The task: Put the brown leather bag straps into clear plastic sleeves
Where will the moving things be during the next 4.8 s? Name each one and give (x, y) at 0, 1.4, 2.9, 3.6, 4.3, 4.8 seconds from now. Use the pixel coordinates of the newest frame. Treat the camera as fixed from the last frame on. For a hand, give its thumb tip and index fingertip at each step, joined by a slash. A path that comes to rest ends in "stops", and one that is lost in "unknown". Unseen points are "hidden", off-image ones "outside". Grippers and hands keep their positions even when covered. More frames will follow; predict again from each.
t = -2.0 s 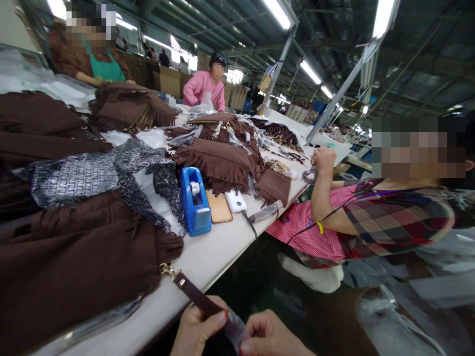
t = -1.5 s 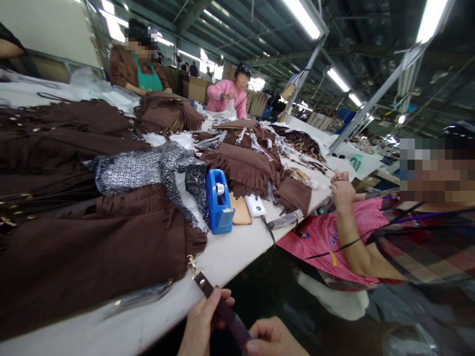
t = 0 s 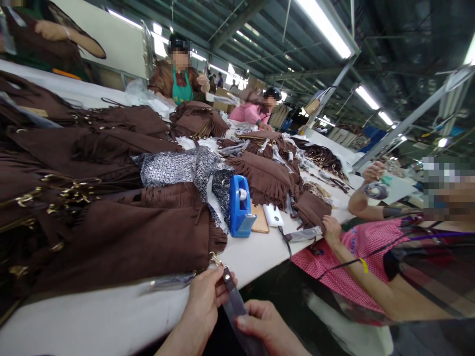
brown leather bag strap with gold clasp: (237, 311) (256, 296) (256, 288) (248, 294) (249, 298) (242, 299)
clear plastic sleeve: (243, 324) (264, 301) (260, 291) (251, 298) (248, 297) (240, 298)
left hand: (225, 266)/(226, 268) (219, 258)/(217, 266) (219, 250)/(222, 256) (216, 252)/(219, 257) (232, 268)/(237, 270) (231, 274)/(238, 279)
right hand: (237, 325)/(236, 322) (235, 276)/(240, 276) (230, 271)/(230, 271) (219, 263)/(225, 267) (217, 254)/(214, 250) (214, 256)/(220, 258)

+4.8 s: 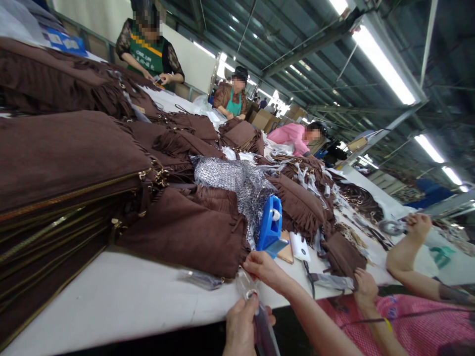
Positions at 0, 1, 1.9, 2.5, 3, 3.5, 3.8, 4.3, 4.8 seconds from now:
brown leather bag strap with gold clasp: (262, 324) (256, 319) (252, 313) (253, 315) (258, 322) (259, 319) (258, 318) (261, 317) (275, 319)
clear plastic sleeve: (262, 321) (259, 321) (253, 311) (253, 312) (260, 322) (261, 320) (260, 319) (262, 319) (276, 321)
small piece of clear tape: hidden hidden (288, 239) (278, 257) (273, 273) (246, 271) (245, 272) (248, 268) hidden
left hand: (253, 292)/(260, 300) (247, 275)/(251, 277) (250, 278)/(249, 283) (252, 280)/(249, 283) (252, 281)/(250, 279) (250, 279)/(249, 277) (242, 275)/(247, 278) (243, 276)/(251, 279) (250, 276)/(254, 276)
right hand: (244, 267)/(249, 272) (250, 260)/(253, 267) (291, 238)/(291, 239) (280, 256)/(278, 262) (275, 277)/(280, 286) (249, 275)/(255, 276) (250, 274)/(257, 275) (257, 265)/(255, 267) (252, 281)/(248, 276)

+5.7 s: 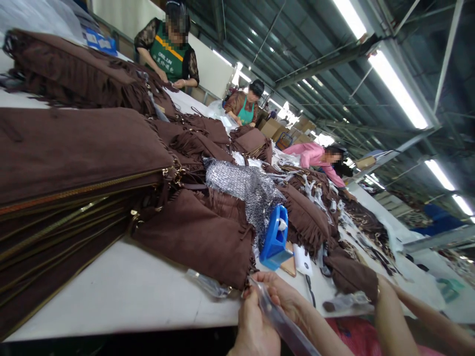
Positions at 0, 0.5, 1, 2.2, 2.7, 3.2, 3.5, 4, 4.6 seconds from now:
brown leather bag strap with gold clasp: (281, 323) (274, 321) (273, 326) hidden hidden hidden hidden (268, 339) (272, 344)
clear plastic sleeve: (283, 325) (276, 324) (276, 328) hidden hidden hidden hidden (270, 343) (274, 347)
left hand: (257, 285)/(261, 287) (255, 289)/(262, 293) (259, 292)/(268, 301) unknown
right hand: (252, 288)/(250, 286) (253, 293)/(250, 297) (255, 303)/(258, 305) (255, 301)/(251, 300) (251, 305)/(246, 292) (258, 294)/(252, 297) (258, 294)/(255, 298) (254, 298)/(256, 289) (255, 300)/(256, 289)

